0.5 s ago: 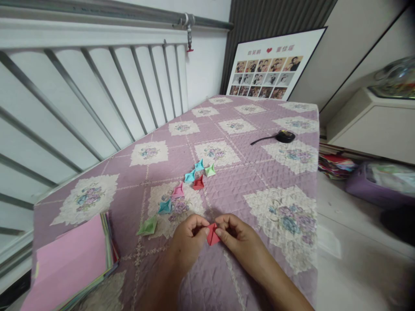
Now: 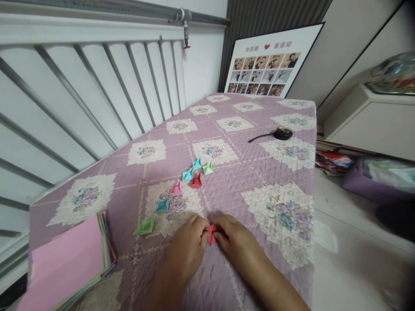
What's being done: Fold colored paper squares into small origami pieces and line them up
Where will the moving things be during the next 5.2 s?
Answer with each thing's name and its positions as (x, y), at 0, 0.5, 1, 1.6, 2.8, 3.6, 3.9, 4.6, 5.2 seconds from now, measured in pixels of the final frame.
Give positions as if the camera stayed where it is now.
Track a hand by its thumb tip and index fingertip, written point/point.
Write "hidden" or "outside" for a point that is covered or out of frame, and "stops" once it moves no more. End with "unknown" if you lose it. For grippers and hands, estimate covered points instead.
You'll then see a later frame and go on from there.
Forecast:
left hand: (204, 231)/(210, 234) (203, 231)/(209, 236) (201, 231)/(210, 235) (199, 236)/(211, 240) (209, 239)/(210, 239) (204, 235)/(207, 236) (203, 235)/(205, 234) (202, 237)/(207, 236) (203, 230)/(212, 231)
right hand: (220, 232)/(211, 230) (219, 231)/(214, 234) (216, 231)/(217, 240) (220, 240)/(213, 246) (218, 235)/(221, 236) (218, 236)/(215, 225) (216, 238)/(211, 222) (218, 238)/(213, 230) (217, 227)/(215, 232)

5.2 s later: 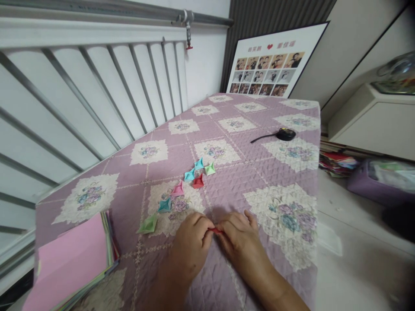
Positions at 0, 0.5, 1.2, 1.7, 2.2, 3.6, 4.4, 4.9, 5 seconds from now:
left hand: (205, 230)/(214, 232) (204, 233)/(211, 236) (208, 241)/(209, 247) (207, 237)/(206, 245) (208, 232)/(205, 243) (206, 236)/(204, 240) (202, 236)/(199, 238) (207, 235)/(210, 238) (206, 236)/(208, 240)
right hand: (219, 227)/(217, 233) (218, 231)/(218, 237) (217, 240)/(221, 245) (217, 237)/(220, 242) (219, 234)/(223, 239) (221, 237)/(224, 238) (222, 236)/(223, 233) (221, 242)/(220, 238) (223, 243)/(220, 240)

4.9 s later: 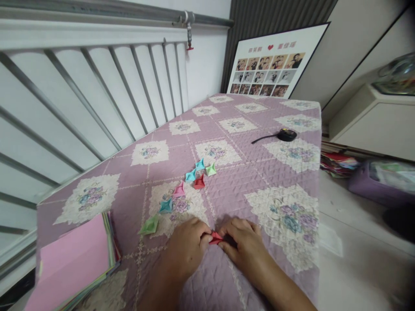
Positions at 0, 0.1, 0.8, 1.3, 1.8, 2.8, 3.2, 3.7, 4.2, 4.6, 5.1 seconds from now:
red origami piece: (216, 238) (216, 238) (218, 236) (214, 230) (212, 228) (214, 219) (216, 225) (215, 225) (212, 226) (216, 228) (219, 228)
left hand: (209, 236)/(211, 239) (208, 237)/(210, 242) (209, 233)/(214, 237) (208, 228)/(214, 232) (206, 224)/(212, 229) (199, 220)/(201, 221) (201, 225)/(208, 223) (206, 228)/(213, 229) stops
right hand: (223, 243)/(221, 239) (224, 244)/(222, 241) (221, 235)/(222, 239) (220, 229)/(216, 232) (219, 225)/(217, 234) (228, 214)/(227, 221) (226, 223)/(226, 229) (221, 226)/(218, 227) (217, 224)/(212, 225) (223, 228)/(218, 225) (233, 227)/(228, 226)

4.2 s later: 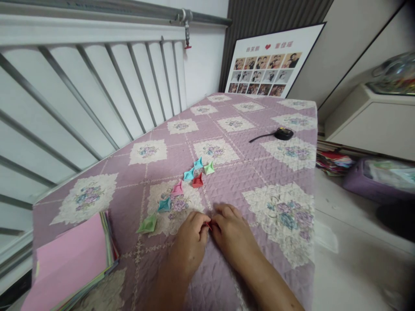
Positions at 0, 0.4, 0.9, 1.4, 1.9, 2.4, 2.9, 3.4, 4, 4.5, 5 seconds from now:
red origami piece: (211, 225) (215, 226) (218, 226) (217, 225) (214, 222) (205, 221) (188, 248) stops
blue origami piece: (165, 205) (165, 205) (165, 205) (165, 205) (165, 205) (165, 205) (165, 205) (164, 206) (174, 205) (189, 196) (192, 199)
left hand: (203, 227)/(211, 225) (203, 227)/(211, 224) (204, 227)/(211, 225) (206, 228)/(211, 227) (201, 225)/(206, 224) (192, 227)/(196, 228) (172, 254)/(172, 249) (158, 212)/(156, 207) (166, 209)/(165, 210) (181, 199)/(181, 201) (176, 208)/(177, 207)
right hand: (215, 222)/(211, 224) (221, 226)/(216, 223) (231, 225)/(226, 224) (229, 223)/(225, 222) (226, 217)/(224, 207) (220, 214)/(215, 209) (213, 226)/(208, 222) (210, 224)/(204, 219) stops

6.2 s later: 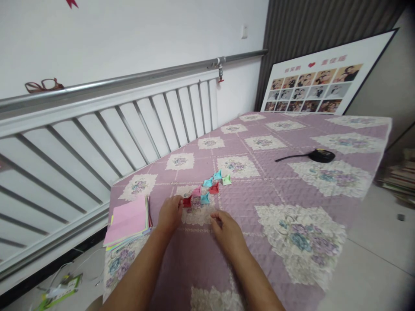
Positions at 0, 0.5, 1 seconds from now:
left hand: (180, 203)/(183, 201) (180, 203)/(182, 199) (177, 214)/(173, 201)

